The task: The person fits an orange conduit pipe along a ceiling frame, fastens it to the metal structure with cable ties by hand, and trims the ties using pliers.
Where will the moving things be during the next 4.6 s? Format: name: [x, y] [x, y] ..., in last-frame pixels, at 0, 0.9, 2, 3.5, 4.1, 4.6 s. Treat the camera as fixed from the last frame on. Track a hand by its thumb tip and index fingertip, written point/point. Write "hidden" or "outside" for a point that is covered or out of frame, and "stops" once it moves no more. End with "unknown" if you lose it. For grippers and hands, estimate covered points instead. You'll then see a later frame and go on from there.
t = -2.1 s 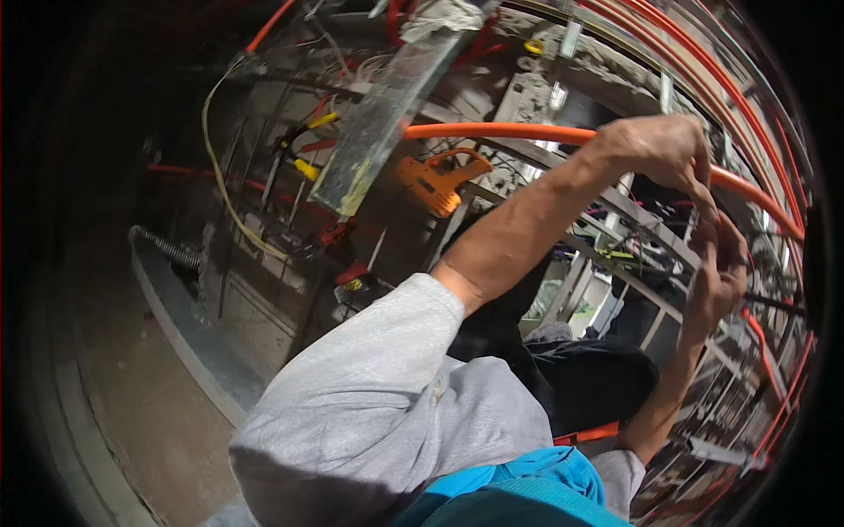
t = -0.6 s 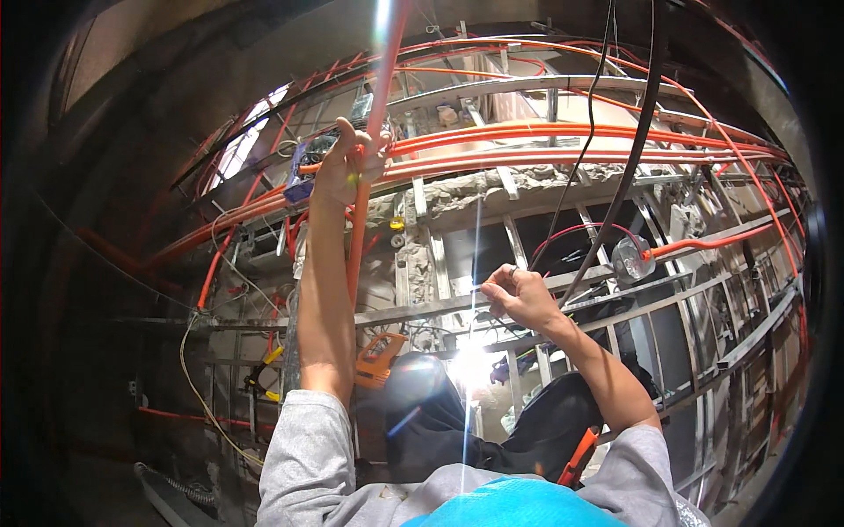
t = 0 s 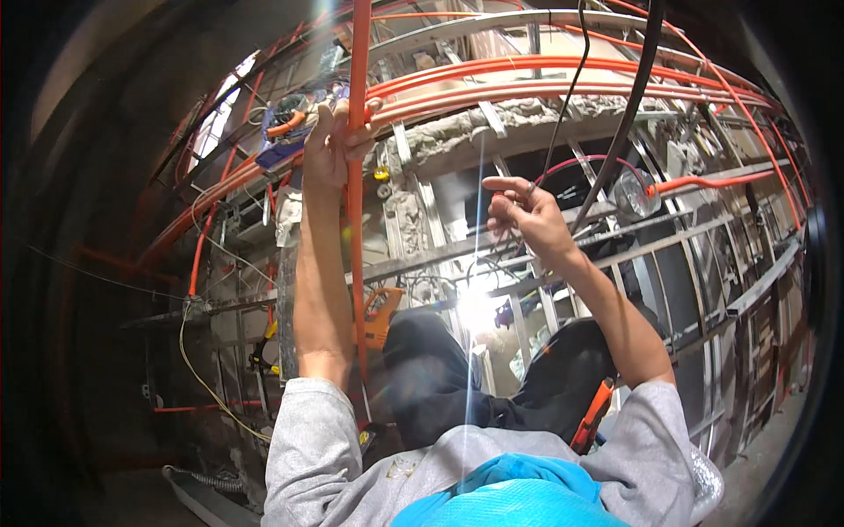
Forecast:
long orange conduit pipe: [356, 165] [403, 197] [378, 209] [424, 220] [422, 215] [402, 219]
orange conduit connector: hidden [398, 174] [469, 130] [472, 56] [473, 44] [445, 31]
left hand: [314, 106]/[354, 107] [419, 180]/[422, 154] [382, 209]/[389, 188] [398, 288]/[413, 268] [402, 281]/[417, 266] [384, 290]/[406, 285]
right hand: [496, 201]/[488, 190] [427, 169]/[411, 175] [486, 126]/[471, 127] [490, 41]/[465, 53] [460, 41]/[453, 51] [417, 30]/[415, 25]

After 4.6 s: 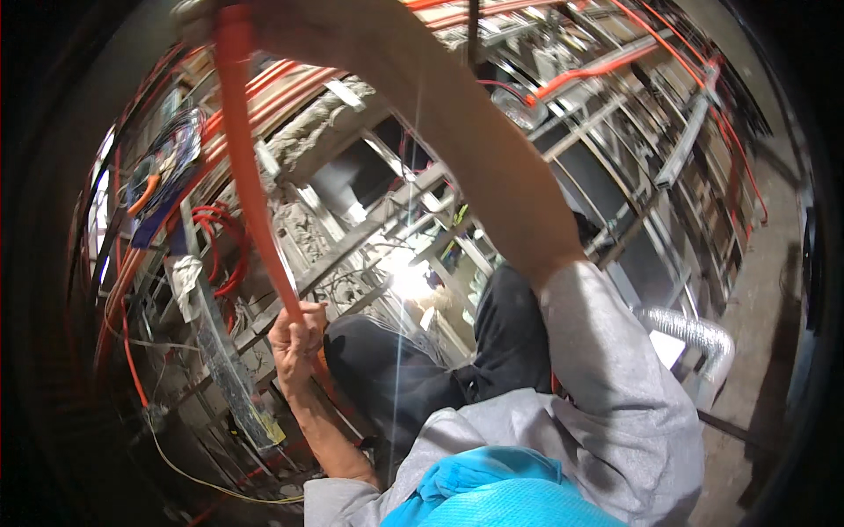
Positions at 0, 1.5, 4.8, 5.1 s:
long orange conduit pipe: [268, 250] [250, 291] [347, 235] [352, 231]
orange conduit connector: [233, 26] hidden [462, 101] [446, 115]
left hand: [293, 324]/[314, 306] [286, 330]/[306, 330] [361, 244]/[356, 233] [360, 239]/[355, 237]
right hand: [198, 42]/[203, 37] [186, 76]/[198, 50] [596, 41]/[588, 27] [528, 85]/[525, 78]

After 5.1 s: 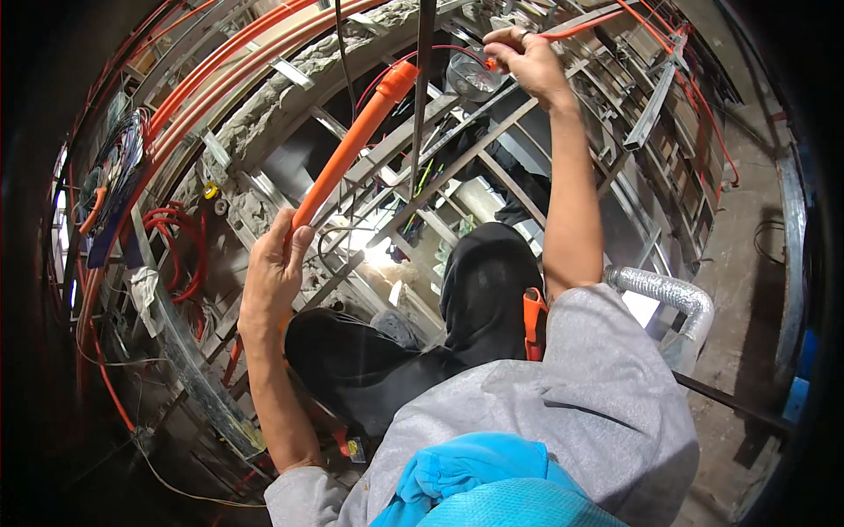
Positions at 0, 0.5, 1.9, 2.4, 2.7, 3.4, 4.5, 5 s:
long orange conduit pipe: [303, 217] [314, 213] [340, 205] [348, 198] [347, 198] [341, 204] [342, 207] [349, 207]
orange conduit connector: [398, 80] [398, 96] [467, 79] [456, 90] [460, 88] [453, 91] stops
left hand: [312, 225]/[307, 223] [319, 220]/[310, 219] [328, 235]/[339, 198] [335, 230]/[345, 197] [334, 222]/[340, 197] [330, 234]/[331, 206] [325, 237]/[327, 196] [330, 238]/[338, 197]
right hand: [489, 46]/[486, 39] [436, 61]/[422, 59] [469, 70]/[463, 65] [462, 88]/[451, 76] [469, 89]/[463, 75] [470, 92]/[459, 78] [468, 94]/[448, 85] [467, 94]/[447, 83]

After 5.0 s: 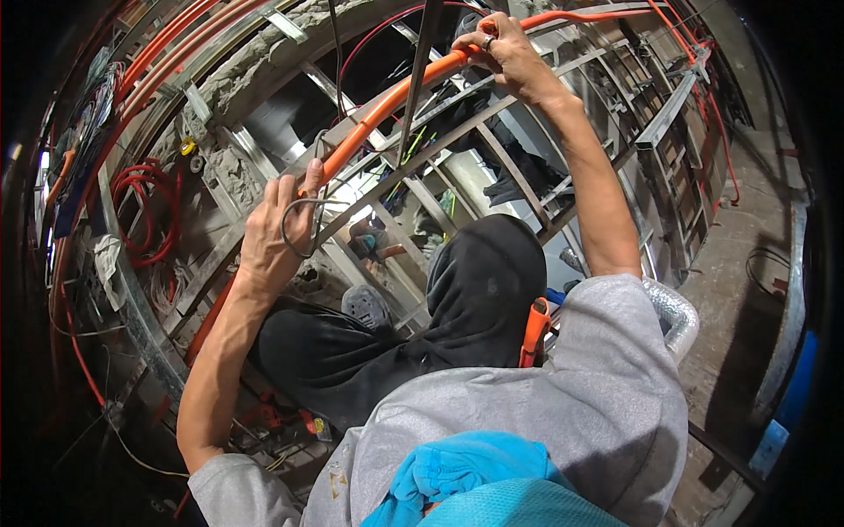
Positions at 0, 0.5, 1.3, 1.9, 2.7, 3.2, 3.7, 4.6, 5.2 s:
long orange conduit pipe: [324, 173] [330, 160] [332, 162] [334, 164] [335, 165] [339, 161] stops
left hand: [301, 206]/[313, 161] [309, 202]/[324, 153] [300, 194]/[315, 150] [302, 204]/[324, 157] [304, 203]/[328, 158] [312, 200]/[331, 157] stops
right hand: [475, 58]/[454, 42] [483, 53]/[472, 36] [475, 40]/[465, 21] [477, 61]/[483, 38] [472, 52]/[474, 39] [471, 54]/[473, 40] [467, 57]/[475, 36] [483, 33]/[483, 28] [494, 36]/[483, 26]

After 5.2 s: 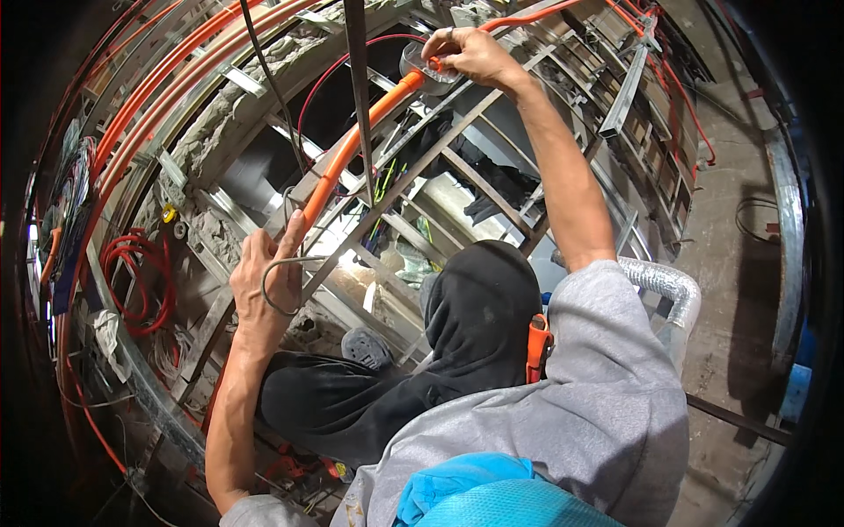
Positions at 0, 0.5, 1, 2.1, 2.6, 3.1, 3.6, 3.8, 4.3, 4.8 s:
long orange conduit pipe: [309, 215] [308, 213] [302, 220] [257, 310] [275, 267] [286, 244] [245, 292] [251, 283] [281, 232] [279, 233]
orange conduit connector: [411, 82] [410, 80] [408, 80] hidden [418, 77] [424, 78] [432, 69] [429, 72] [417, 81] [417, 80]
left hand: [292, 256]/[303, 212] [289, 260]/[301, 214] [288, 259]/[299, 212] [301, 236]/[299, 209] [292, 251]/[291, 220] [290, 255]/[286, 238] [281, 247]/[272, 232] [283, 249]/[280, 230] [275, 267]/[272, 228] [280, 261]/[271, 234]
right hand: [436, 61]/[423, 54] [422, 74]/[411, 67] [413, 69]/[410, 69] [439, 56]/[432, 58] [424, 66]/[418, 67] [431, 67]/[426, 67] [437, 52]/[433, 59] [437, 60]/[437, 63] [428, 72]/[418, 71] [423, 68]/[416, 70]

